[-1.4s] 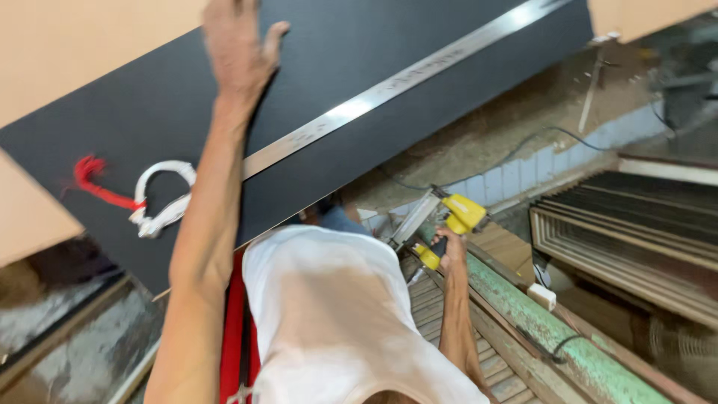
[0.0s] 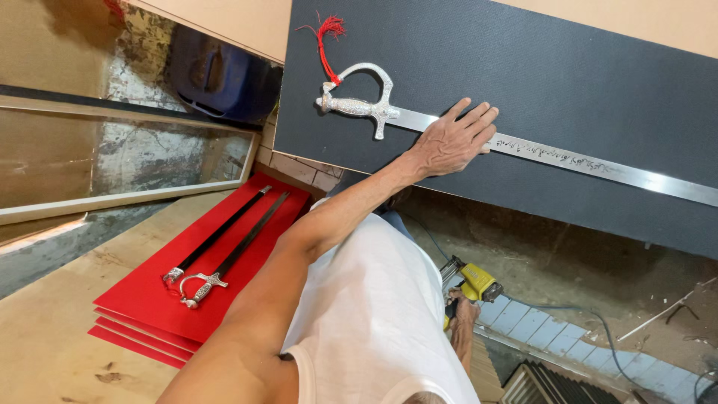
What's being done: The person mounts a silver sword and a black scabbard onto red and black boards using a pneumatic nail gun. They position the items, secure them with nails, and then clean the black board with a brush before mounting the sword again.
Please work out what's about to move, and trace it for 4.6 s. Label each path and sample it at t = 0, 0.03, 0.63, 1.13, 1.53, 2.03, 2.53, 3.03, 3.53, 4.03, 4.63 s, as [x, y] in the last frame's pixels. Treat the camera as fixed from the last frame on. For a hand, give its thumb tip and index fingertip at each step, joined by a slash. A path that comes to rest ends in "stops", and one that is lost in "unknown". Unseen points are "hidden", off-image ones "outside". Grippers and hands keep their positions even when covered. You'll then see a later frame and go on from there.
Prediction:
yellow pneumatic nail gun: [468, 285] [467, 286] [460, 295] [456, 289] [467, 289] [487, 276] [522, 239] [474, 207] [411, 210] [409, 205] [406, 197]
silver sword with red tassel: [499, 144] [499, 144] [501, 144] [510, 145] [513, 145] [511, 147] [539, 104] [555, 77] [539, 76] [541, 75] [551, 75]
black board: [499, 118] [499, 118] [499, 118] [527, 128] [529, 131] [527, 132] [543, 110] [563, 79] [556, 70] [556, 70] [563, 70]
left hand: [490, 149]/[493, 126] [490, 148]/[493, 126] [458, 189]/[462, 128] [391, 170]/[429, 123] [395, 174]/[422, 121] [390, 178]/[426, 124] [404, 150]/[444, 79] [429, 145]/[457, 76] [430, 161]/[448, 81] [427, 157]/[448, 82] [433, 149]/[448, 77]
right hand: [451, 281]/[455, 278] [451, 280]/[455, 278] [444, 290]/[446, 287] [439, 287]/[439, 286] [449, 287]/[458, 280] [471, 277]/[482, 270] [492, 249]/[504, 226] [449, 209]/[448, 195] [463, 199]/[435, 191] [472, 189]/[434, 186] [433, 183]/[424, 183]

